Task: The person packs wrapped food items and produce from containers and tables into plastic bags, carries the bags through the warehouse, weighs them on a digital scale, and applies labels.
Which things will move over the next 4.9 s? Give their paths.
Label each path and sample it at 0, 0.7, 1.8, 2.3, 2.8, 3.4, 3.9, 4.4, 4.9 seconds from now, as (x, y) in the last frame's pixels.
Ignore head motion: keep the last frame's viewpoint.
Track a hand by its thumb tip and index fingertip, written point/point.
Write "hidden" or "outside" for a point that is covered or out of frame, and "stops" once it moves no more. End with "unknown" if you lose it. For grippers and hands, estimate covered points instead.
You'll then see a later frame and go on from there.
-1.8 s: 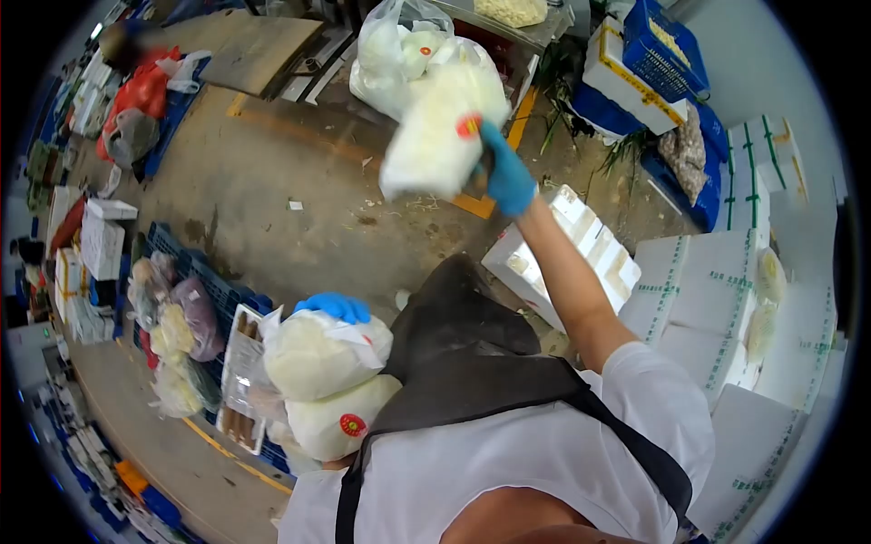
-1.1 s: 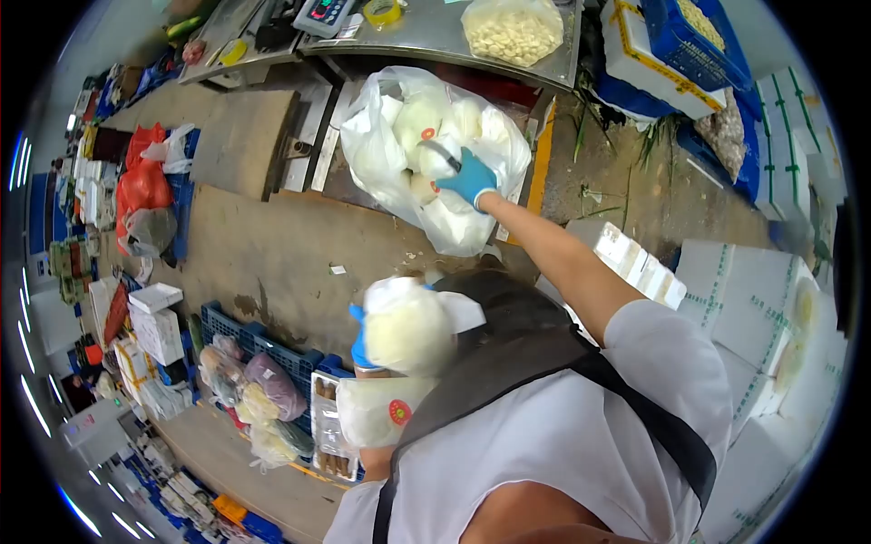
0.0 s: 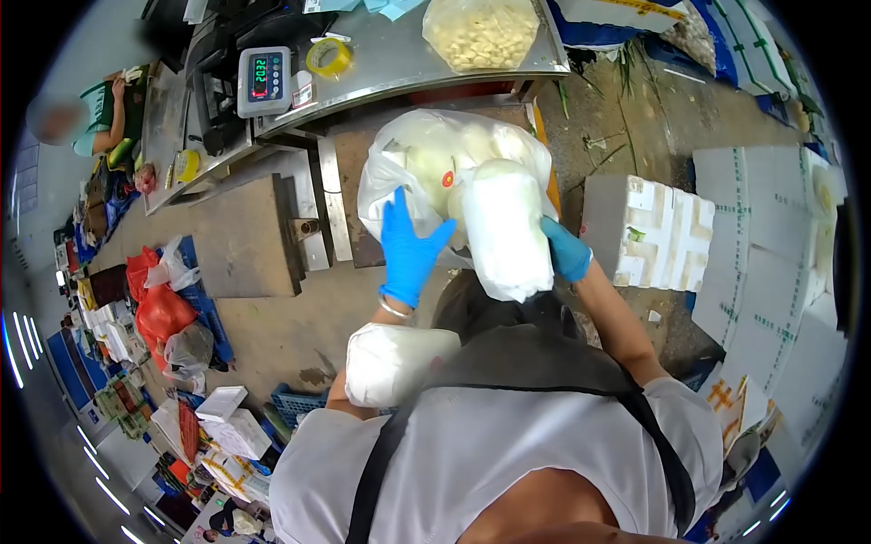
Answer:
wrapped napa cabbage: (399, 363) (395, 376) (453, 306) (484, 251) (484, 205) (488, 219) (488, 219) (488, 219) hidden
large white plastic bag of cabbages: (449, 177) (455, 191) (484, 201) (477, 195) (467, 199) (459, 207) (459, 207) (480, 218) (465, 228)
small wooden-handled knife: hidden (473, 178) (501, 281) (579, 221) (592, 220) (484, 86) (374, 51) hidden hidden
left hand: (441, 216)/(415, 194) (396, 235)/(395, 217) (432, 315)/(438, 289) (466, 234)/(473, 223) (522, 205)/(493, 192) (441, 294)/(441, 275) (400, 263)/(375, 249) (395, 252)/(406, 251) (458, 235)/(459, 201)
right hand: (538, 215)/(511, 214) (458, 191)/(465, 155) (472, 302)/(477, 295) (548, 228)/(546, 227) (565, 222)/(557, 225) (497, 113)/(491, 93) (455, 128)/(467, 65) (574, 187)/(568, 199) (497, 183)/(478, 164)

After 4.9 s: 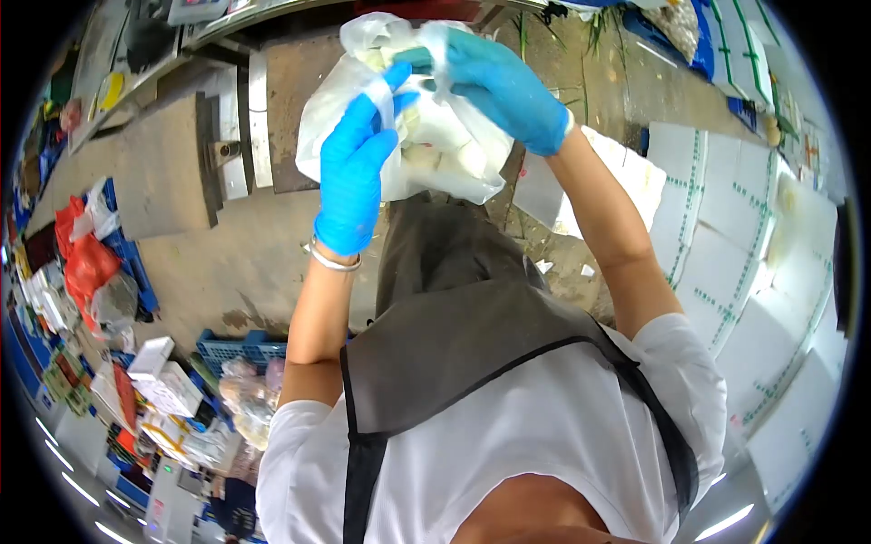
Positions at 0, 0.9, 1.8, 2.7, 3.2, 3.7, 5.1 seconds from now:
large white plastic bag of cabbages: (408, 120) (392, 113) (370, 108) (365, 124) (364, 126) (350, 133) (360, 178)
left hand: (399, 126)/(406, 83) (402, 160)/(382, 155) (376, 161)/(378, 149) (394, 155)/(384, 155) (363, 143)/(373, 142) (381, 97)/(383, 84) (419, 145)/(413, 133)
right hand: (457, 74)/(434, 52) (429, 81)/(435, 73) (406, 56)/(412, 49) (397, 67)/(394, 54) (403, 64)/(402, 61) (422, 107)/(398, 90) (402, 99)/(392, 96)

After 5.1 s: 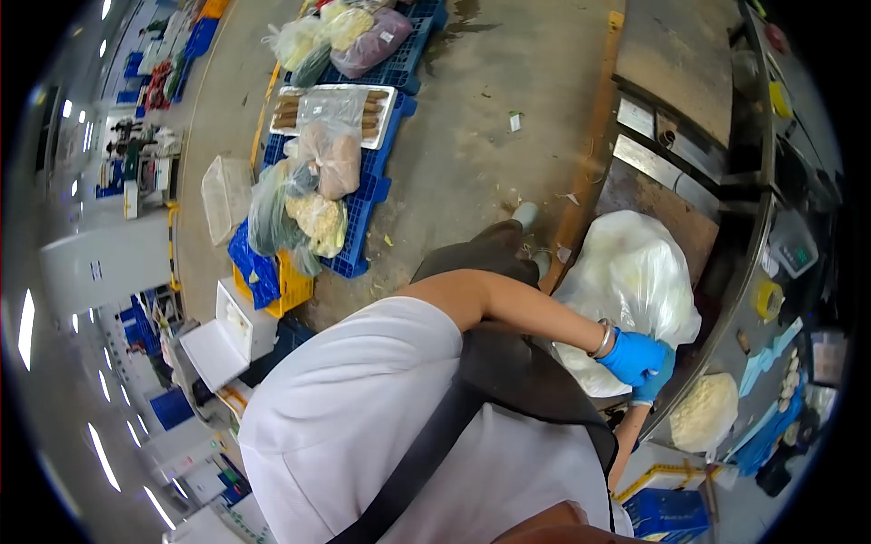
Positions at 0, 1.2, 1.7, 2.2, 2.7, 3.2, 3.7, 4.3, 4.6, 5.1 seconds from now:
large white plastic bag of cabbages: (626, 296) (607, 242) (539, 132) (518, 20) outside outside outside outside outside outside
left hand: (639, 379)/(645, 374) (394, 316)/(394, 315) (341, 141)/(344, 141) (310, 138)/(309, 136) (335, 84)/(333, 87) outside outside outside outside outside
right hand: (652, 351)/(656, 342) (594, 258)/(611, 267) (503, 176)/(528, 195) outside/(507, 14) outside outside outside outside outside outside

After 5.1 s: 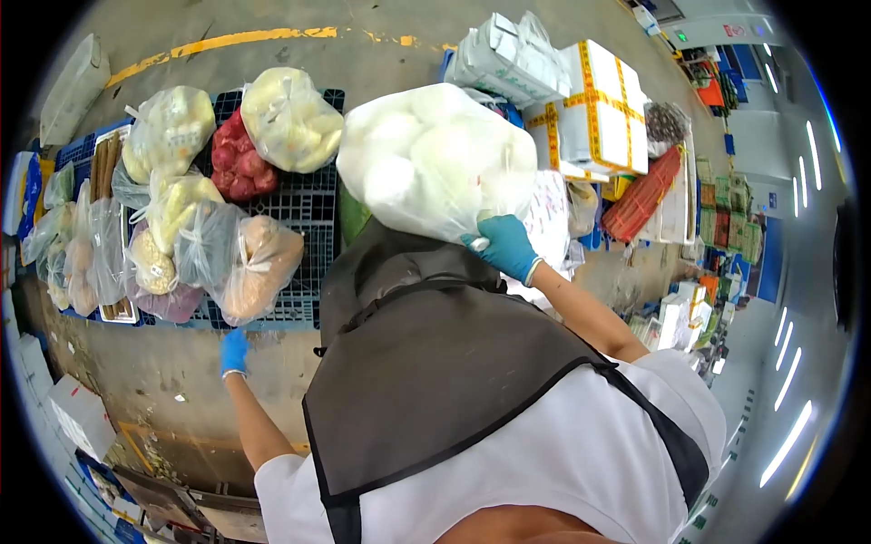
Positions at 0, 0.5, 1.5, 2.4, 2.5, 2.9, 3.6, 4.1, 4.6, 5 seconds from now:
large white plastic bag of cabbages: (435, 163) (380, 36) (384, 38) (384, 38) (384, 38) (384, 38) hidden hidden hidden hidden
left hand: (238, 330)/(241, 331) (330, 333)/(336, 335) (490, 250)/(493, 243) (498, 390)/(500, 391) (506, 387)/(510, 388) (455, 404)/(457, 403) (326, 486)/(326, 481) (212, 523)/(212, 520) (170, 506)/(173, 505) unknown
right hand: (465, 236)/(484, 237) (391, 1)/(398, 8) (418, 43)/(415, 40) (340, 244)/(334, 238) (317, 262)/(320, 259) (350, 315)/(352, 314) (190, 466)/(191, 463) (152, 441)/(154, 443) (82, 443)/(84, 442) unknown

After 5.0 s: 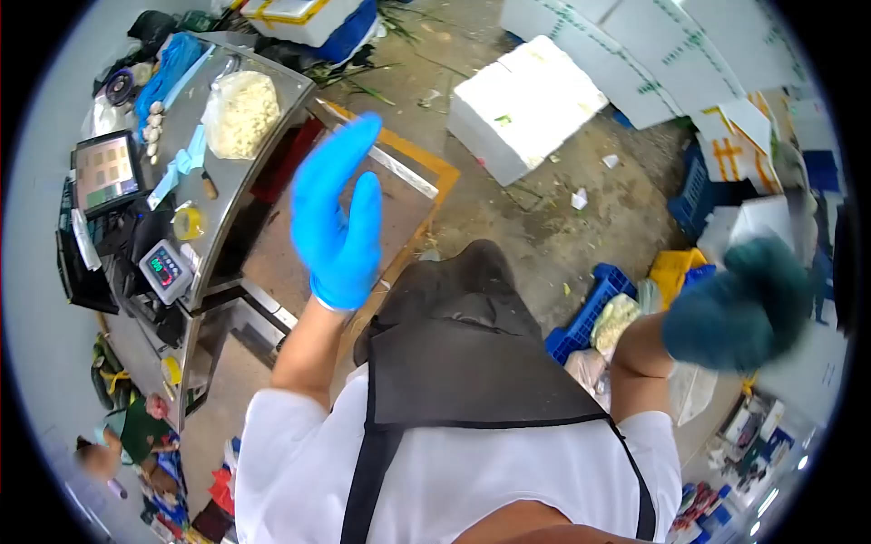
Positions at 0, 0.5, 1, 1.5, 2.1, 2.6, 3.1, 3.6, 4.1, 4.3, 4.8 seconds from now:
empty clear plastic bag: hidden hidden hidden hidden hidden hidden (322, 62) (339, 142) (242, 149) (215, 148) (198, 163)

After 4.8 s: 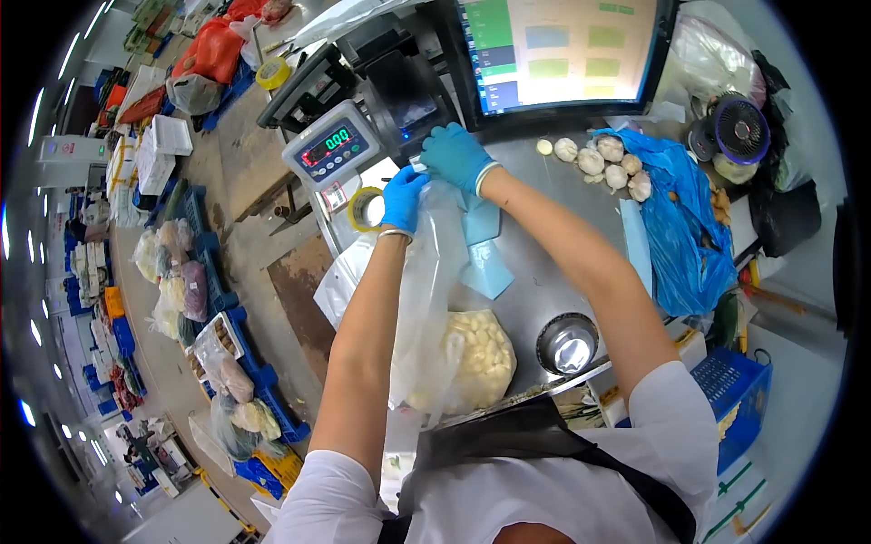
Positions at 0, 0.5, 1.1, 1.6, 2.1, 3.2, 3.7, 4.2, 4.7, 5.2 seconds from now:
clear bag of peeled garlic: (465, 360) (465, 360) (465, 360) (435, 379) (423, 390) (203, 411) (184, 401) (157, 371) (144, 358) (141, 406)
empty clear plastic bag: (415, 292) (418, 287) (319, 336) (314, 418) (330, 491) (262, 480) (262, 471) (219, 448) (202, 442) (195, 450)
light blue label backing strip: (480, 234) (480, 228) (463, 220) (463, 220) (463, 220) hidden hidden hidden hidden hidden
left hand: (425, 176)/(425, 169) (424, 174)/(423, 165) (259, 305)/(251, 292) (276, 446)/(268, 438) (330, 507)/(336, 500) (264, 492)/(267, 490) (260, 472)/(264, 472) (217, 448)/(221, 445) (199, 440)/(202, 439) (200, 460)/(204, 460)
right hand: (434, 164)/(434, 159) (421, 166)/(431, 162) (422, 318)/(410, 312) (418, 390)/(406, 353) (426, 396)/(422, 386) (195, 388)/(202, 394) (177, 374)/(182, 380) (151, 351)/(155, 353) (155, 354)/(157, 355) (189, 443)/(194, 445)

